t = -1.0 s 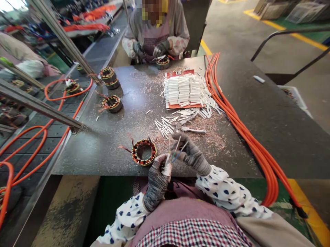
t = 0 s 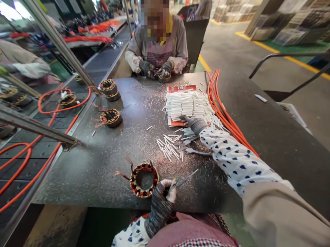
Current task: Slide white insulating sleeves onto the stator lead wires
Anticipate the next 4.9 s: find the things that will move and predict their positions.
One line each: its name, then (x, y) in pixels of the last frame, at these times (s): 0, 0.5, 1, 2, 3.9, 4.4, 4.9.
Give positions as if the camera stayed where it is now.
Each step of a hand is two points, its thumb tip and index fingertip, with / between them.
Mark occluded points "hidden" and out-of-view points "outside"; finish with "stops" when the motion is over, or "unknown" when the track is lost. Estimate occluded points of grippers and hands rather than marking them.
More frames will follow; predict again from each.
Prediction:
orange cable with coloured wire ends: (178, 183) (177, 184) (175, 183) (172, 195) (151, 206) (148, 183) (153, 177)
wide white sleeves: hidden hidden hidden (187, 156) (155, 195) (149, 179) (154, 174)
thin white sleeve: hidden hidden hidden hidden hidden (162, 164) (164, 172)
left hand: (175, 183)/(175, 186) (174, 184)/(176, 186) (172, 184)/(173, 186) (170, 196)/(171, 201) (147, 192)/(144, 184) (152, 176)/(151, 173) (162, 174)/(163, 173)
right hand: (187, 122)/(181, 118) (189, 123)/(182, 117) (185, 122)/(183, 119) (187, 157)/(190, 143) (167, 207)/(167, 172) (159, 163)/(162, 158) (165, 170)/(169, 164)

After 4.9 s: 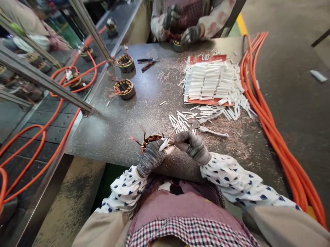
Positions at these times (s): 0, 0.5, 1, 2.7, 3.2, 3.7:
orange cable with coloured wire ends: (163, 147) (160, 152) (158, 160) (165, 155) (163, 153) (161, 153)
copper-wound stator: (153, 143) (153, 143) (153, 143) (163, 161) (163, 162) (167, 167)
wide white sleeves: (164, 144) (161, 149) (159, 157) (166, 153) (164, 151) (161, 150)
thin white sleeve: (175, 143) (177, 151) (179, 160) (173, 176) (172, 174) (173, 179)
left hand: (172, 145)/(173, 144) (169, 148)/(170, 147) (167, 155)/(168, 153) (169, 153)/(172, 149) (168, 154)/(171, 150) (169, 155)/(168, 148)
right hand: (176, 141)/(180, 137) (193, 143)/(185, 143) (184, 152)/(185, 162) (176, 157)/(177, 150) (178, 157)/(182, 156) unknown

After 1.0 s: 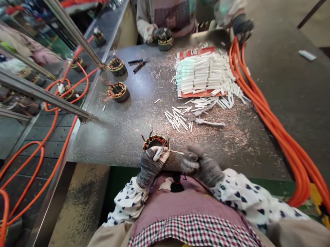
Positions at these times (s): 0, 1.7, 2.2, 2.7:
orange cable with coloured wire ends: (157, 156) (164, 150) (162, 148) (160, 149)
copper-wound stator: (156, 144) (163, 156) (163, 157) (167, 162)
wide white sleeves: (158, 153) (165, 148) (163, 147) (160, 146)
thin white sleeve: (177, 152) (174, 169) (174, 167) (174, 172)
right hand: (181, 143)/(183, 153) (174, 150)/(175, 143) (176, 150)/(180, 148) unknown

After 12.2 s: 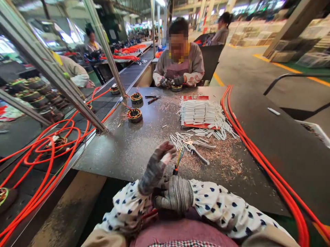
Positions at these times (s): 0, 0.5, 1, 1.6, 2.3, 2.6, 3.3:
orange cable with coloured wire ends: (177, 167) (168, 164) (175, 163) (177, 169) hidden hidden hidden
grey-handled pliers: (197, 150) (197, 150) (196, 148) (191, 144) stops
left hand: (174, 157)/(170, 148) (169, 158)/(173, 166) (178, 162)/(177, 169) (177, 171)/(177, 176) (176, 173)/(176, 178) (176, 172)/(175, 177) (187, 174)/(183, 177)
right hand: (155, 203)/(153, 201) (195, 136)/(196, 137) (197, 138)/(197, 130) (198, 145)/(202, 135) (195, 147)/(198, 134) (196, 147)/(199, 134) (197, 165)/(197, 153)

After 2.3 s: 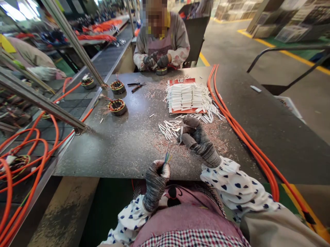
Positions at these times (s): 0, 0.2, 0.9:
left hand: (166, 164)/(167, 168) (165, 163)/(166, 167) (176, 163)/(174, 167)
right hand: (181, 136)/(185, 121) (183, 136)/(186, 121) (186, 154)/(186, 141)

